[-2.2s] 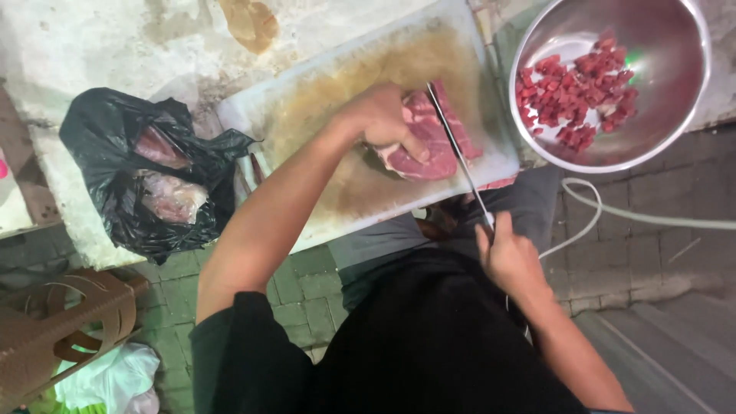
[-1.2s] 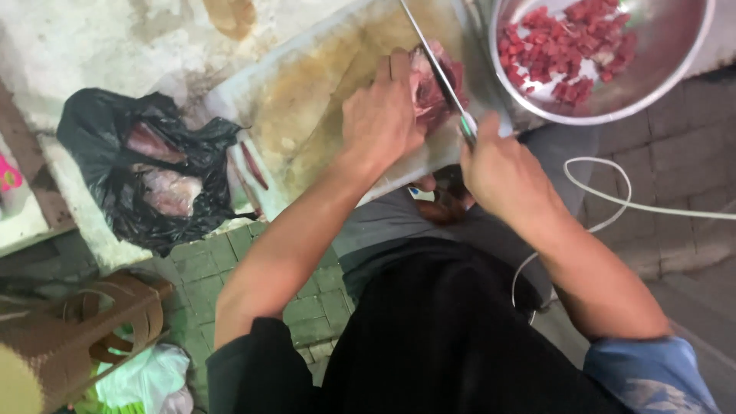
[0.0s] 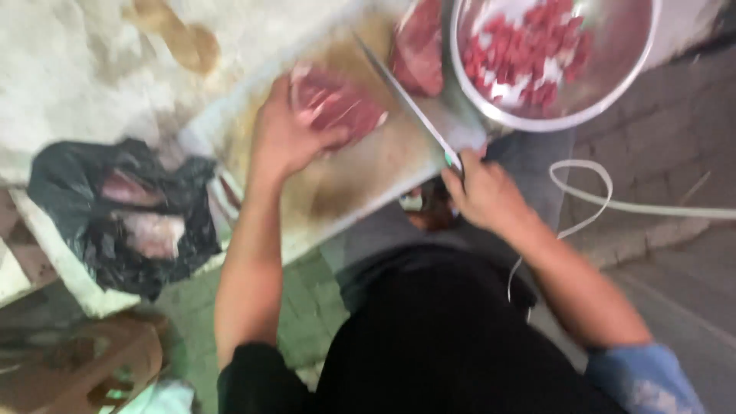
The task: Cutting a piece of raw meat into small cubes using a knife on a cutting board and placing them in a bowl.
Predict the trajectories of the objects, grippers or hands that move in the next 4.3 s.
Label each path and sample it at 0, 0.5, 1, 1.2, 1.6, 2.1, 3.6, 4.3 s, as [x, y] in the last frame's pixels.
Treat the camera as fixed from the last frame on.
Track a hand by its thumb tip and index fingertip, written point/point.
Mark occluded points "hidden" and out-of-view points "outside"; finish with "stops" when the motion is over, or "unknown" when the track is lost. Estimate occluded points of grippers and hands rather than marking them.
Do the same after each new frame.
large kitchen knife with brown handle: [421, 117] [479, 126] [470, 149] [491, 141] [423, 149] [483, 171] [423, 64] [423, 64]
large fatty chunk of raw meat: [333, 106] [275, 124] [246, 134] [229, 167] [217, 163] stops
thick slice of lean red meat: [419, 48] [419, 48] [419, 48] [419, 48] [419, 48] [432, 32] [382, 119] [380, 118]
left hand: [350, 129]/[311, 64] [285, 168]/[238, 105] [286, 157]/[279, 131] [272, 172]/[243, 175] [276, 176]/[232, 154] [445, 78]/outside [400, 151]/[357, 93] [397, 148]/[355, 94]
right hand: [448, 169]/[465, 160] [493, 195]/[495, 190] [482, 213]/[482, 211] [487, 209]/[488, 204] [448, 207]/[454, 185] [483, 232]/[490, 214] outside outside

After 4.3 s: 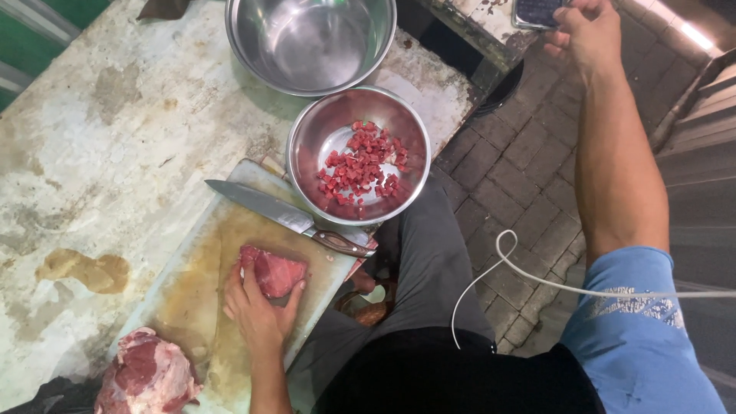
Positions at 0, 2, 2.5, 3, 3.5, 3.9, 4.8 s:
smartphone: [538, 10] [538, 10] [538, 10] [548, 20] [557, 29] stops

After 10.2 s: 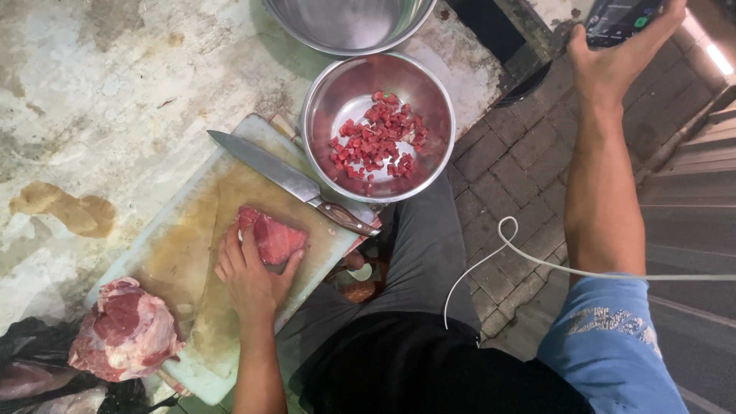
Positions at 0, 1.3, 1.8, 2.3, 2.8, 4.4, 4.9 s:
smartphone: [621, 18] [617, 16] [619, 15] [623, 15] [603, 10] [595, 19] [595, 19]

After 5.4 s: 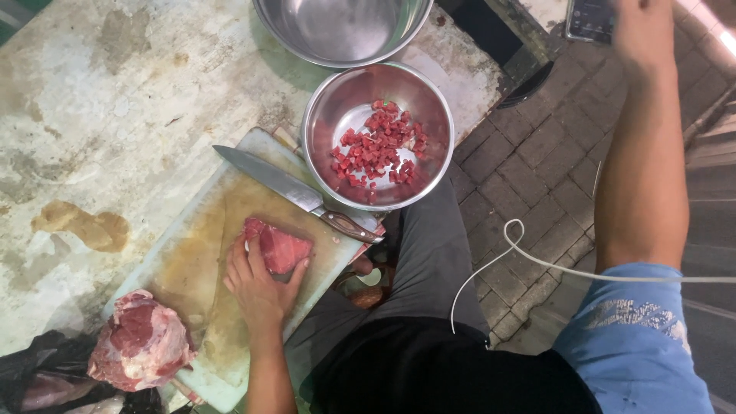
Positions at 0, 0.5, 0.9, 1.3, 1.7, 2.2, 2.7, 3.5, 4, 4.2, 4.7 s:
smartphone: [591, 18] [596, 15] [601, 20] [605, 22] [604, 22] [606, 20] [606, 21] [597, 17] [592, 16] [588, 20] [586, 24]
right hand: [606, 1]/outside [569, 32]/outside [567, 29]/outside [569, 35]/[636, 5] [569, 37]/[634, 6] [568, 37]/[633, 6] [569, 37]/[635, 8] [569, 28]/outside [563, 35]/outside [608, 30]/[625, 6] [594, 27]/[616, 7]

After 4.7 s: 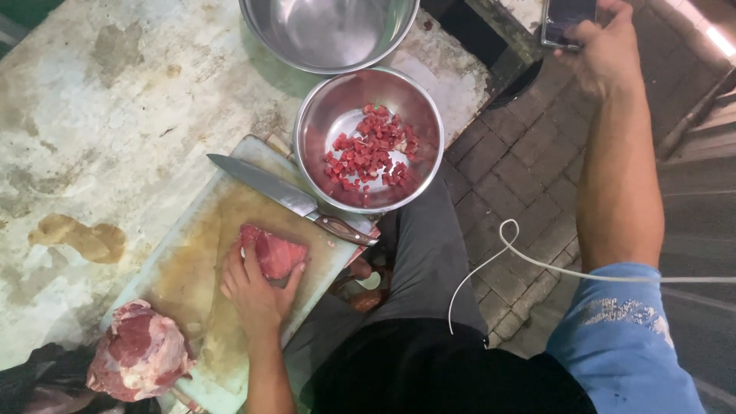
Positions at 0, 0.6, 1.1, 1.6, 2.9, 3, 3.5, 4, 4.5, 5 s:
right hand: [576, 28]/[596, 7] [596, 29]/[594, 14] [589, 29]/[594, 11] [583, 28]/[596, 11] [579, 9]/outside [574, 4]/outside [582, 16]/[590, 4] [583, 32]/outside [589, 22]/[597, 5] [588, 18]/[595, 1]

